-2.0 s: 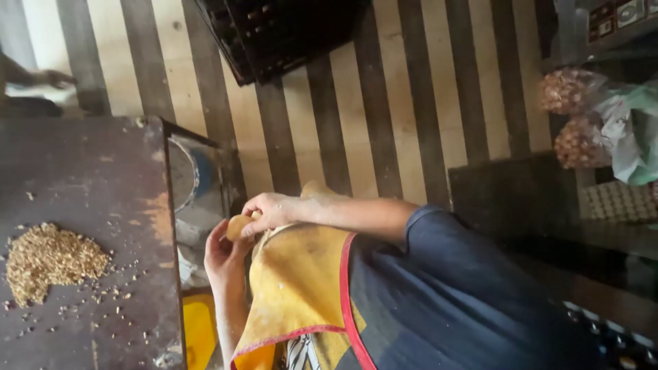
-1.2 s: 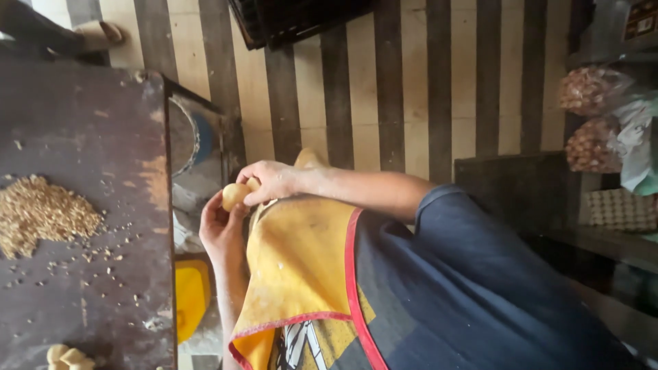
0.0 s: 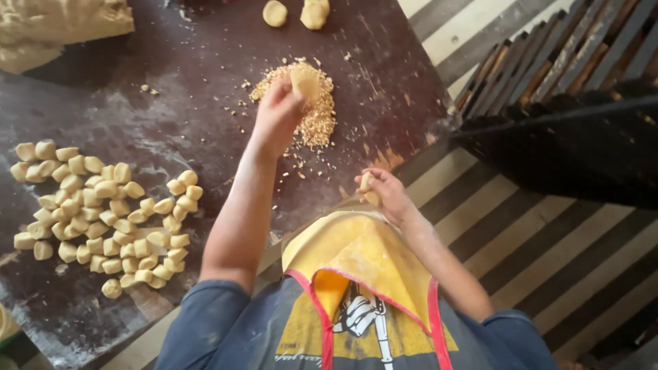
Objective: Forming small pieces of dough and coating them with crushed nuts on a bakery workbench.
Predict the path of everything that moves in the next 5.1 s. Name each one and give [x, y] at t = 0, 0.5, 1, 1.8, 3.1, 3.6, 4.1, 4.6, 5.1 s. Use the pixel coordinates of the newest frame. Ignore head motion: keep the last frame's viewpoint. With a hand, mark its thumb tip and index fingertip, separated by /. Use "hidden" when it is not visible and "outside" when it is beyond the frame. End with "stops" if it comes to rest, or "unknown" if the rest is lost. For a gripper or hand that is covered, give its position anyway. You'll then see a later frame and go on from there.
small dough piece: [366, 182] [332, 160] [295, 136] [282, 164] hidden hidden hidden hidden hidden
small dough piece: [372, 197] [370, 189] [368, 181] [372, 164] [358, 166] [264, 169] [266, 184] [286, 161] [313, 147]
left hand: [300, 94]/[302, 80] [353, 192]/[349, 165] [304, 142]/[293, 127] [284, 129]/[261, 110] [360, 182]/[358, 154] [256, 168]/[261, 159] [264, 185]/[265, 175] [289, 162]/[280, 151] [317, 152]/[314, 135]
right hand: [369, 179]/[363, 170] [345, 174]/[343, 161] [365, 173]/[360, 167] [381, 173]/[372, 154] [361, 166]/[358, 152] [317, 220]/[291, 207] [307, 149]/[302, 111] [308, 155]/[327, 116] [369, 130]/[376, 110]

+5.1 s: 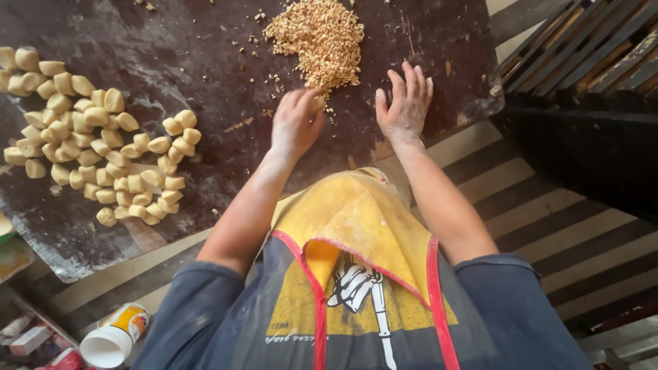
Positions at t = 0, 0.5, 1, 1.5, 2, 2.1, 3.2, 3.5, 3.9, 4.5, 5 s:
small dough piece: [316, 104] [301, 116] [288, 126] [296, 115] hidden hidden hidden hidden hidden hidden hidden
small dough piece: hidden hidden hidden hidden hidden hidden [258, 163] [259, 163] [256, 156] [278, 144] [265, 141]
small dough piece: hidden hidden hidden hidden hidden hidden [276, 152] [329, 157] [350, 171] [352, 170] [351, 162]
small dough piece: hidden hidden hidden hidden hidden hidden [281, 165] [331, 172] [349, 191] [353, 188] [347, 180]
left hand: [319, 109]/[318, 89] [298, 89]/[268, 61] [292, 82]/[259, 55] [297, 114]/[285, 115] [282, 107]/[278, 94] [220, 153]/[207, 140] [259, 175]/[252, 141] [272, 170]/[254, 144] [264, 166]/[262, 148] [279, 155]/[275, 140] [239, 106]/[212, 83]
right hand: [380, 92]/[393, 70] [380, 94]/[392, 73] [380, 93]/[391, 73] [381, 95]/[393, 74] [365, 109]/[367, 92] [267, 145]/[253, 120] [277, 142]/[266, 151] [336, 144]/[317, 148] [364, 161]/[342, 156] [358, 170]/[349, 161] [359, 157]/[345, 148]

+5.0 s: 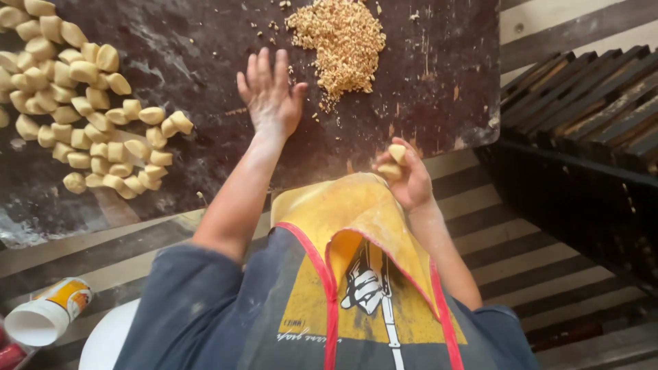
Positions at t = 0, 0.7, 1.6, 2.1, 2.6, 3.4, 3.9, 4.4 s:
small dough piece: [314, 120] [297, 112] outside outside hidden hidden hidden hidden
small dough piece: [397, 153] [394, 153] [390, 131] [361, 118] [330, 104] [299, 108] [281, 110] [324, 117]
small dough piece: [390, 171] [390, 174] [391, 152] [387, 159] [384, 165] [379, 155] stops
left hand: [300, 79]/[279, 50] [295, 67]/[277, 42] [374, 22]/[377, 7] [356, 152]/[358, 139] [333, 110]/[330, 87] [289, 83]/[262, 52] [273, 71]/[254, 51] [325, 110]/[323, 98]
right hand: [408, 150]/[393, 139] [401, 151]/[393, 141] [392, 128]/[385, 118] [348, 149]/[342, 146] [390, 153]/[382, 152] [382, 162]/[379, 148] [386, 149]/[383, 141] [380, 151]/[376, 146]

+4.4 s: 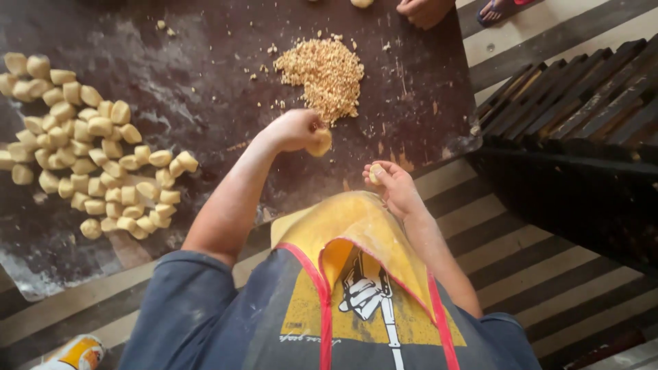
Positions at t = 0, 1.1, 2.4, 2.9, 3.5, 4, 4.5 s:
small dough piece: [376, 175] [300, 162] [289, 167] [299, 184] [181, 97] hidden hidden
small dough piece: hidden hidden hidden hidden [138, 234] [137, 255] [186, 240]
small dough piece: hidden hidden hidden hidden hidden [149, 221] [279, 242]
left hand: [320, 136]/[318, 125] [305, 168]/[298, 152] [271, 126]/[267, 113] [305, 178]/[304, 169] [145, 232]/[135, 225] [143, 253]/[126, 245] [196, 244]/[183, 230]
right hand: [377, 169]/[373, 164] [393, 147]/[390, 142] [395, 146]/[392, 142] [347, 166]/[342, 164] [196, 233]/[186, 228] [167, 229]/[143, 226] [283, 246]/[279, 229]

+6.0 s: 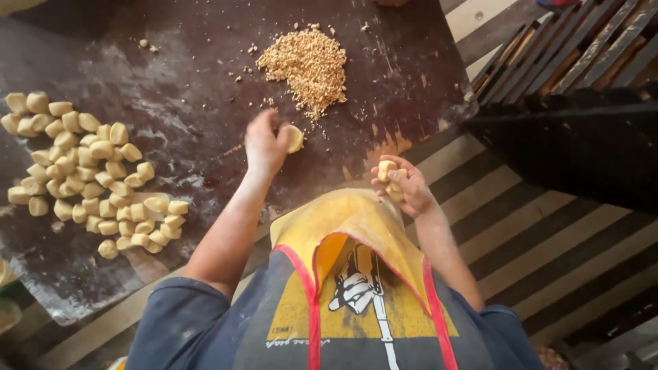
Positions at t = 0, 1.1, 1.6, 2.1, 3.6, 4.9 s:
small dough piece: [387, 170] [324, 107] [308, 119] [293, 130] hidden hidden
small dough piece: [398, 177] [381, 149] [392, 153] [392, 151] hidden [281, 128]
small dough piece: [395, 191] [378, 164] [391, 168] [392, 166] hidden [387, 156]
left hand: [289, 124]/[277, 113] [329, 115]/[326, 98] [325, 116]/[317, 104] [304, 130]/[289, 119] [360, 162]/[359, 152] [263, 96]/[263, 89]
right hand: [392, 171]/[384, 158] [375, 144]/[372, 135] [389, 148]/[385, 142] [399, 153]/[391, 136] [362, 151]/[362, 134] [391, 152]/[385, 144]

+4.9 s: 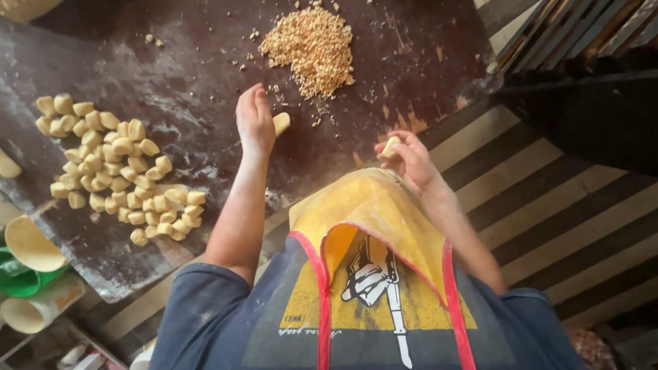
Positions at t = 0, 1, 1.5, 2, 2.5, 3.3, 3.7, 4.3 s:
small dough piece: [279, 124] [316, 127] hidden hidden hidden hidden hidden hidden
small dough piece: [391, 147] [391, 142] [350, 128] [307, 113] [306, 113] [305, 113] outside hidden
small dough piece: hidden hidden hidden hidden hidden hidden [186, 194] [222, 209]
left hand: [257, 93]/[257, 84] [315, 119]/[308, 110] [378, 145]/[383, 125] [313, 118]/[302, 103] [305, 82]/[275, 59] [223, 168]/[211, 162] [215, 193]/[207, 192] [228, 208]/[211, 202]
right hand: [394, 144]/[389, 135] [397, 133]/[390, 123] [375, 125]/[376, 103] [404, 94]/[400, 87] [405, 86]/[401, 80] [308, 116]/[312, 107] [237, 45]/[241, 22] [186, 189]/[181, 189]

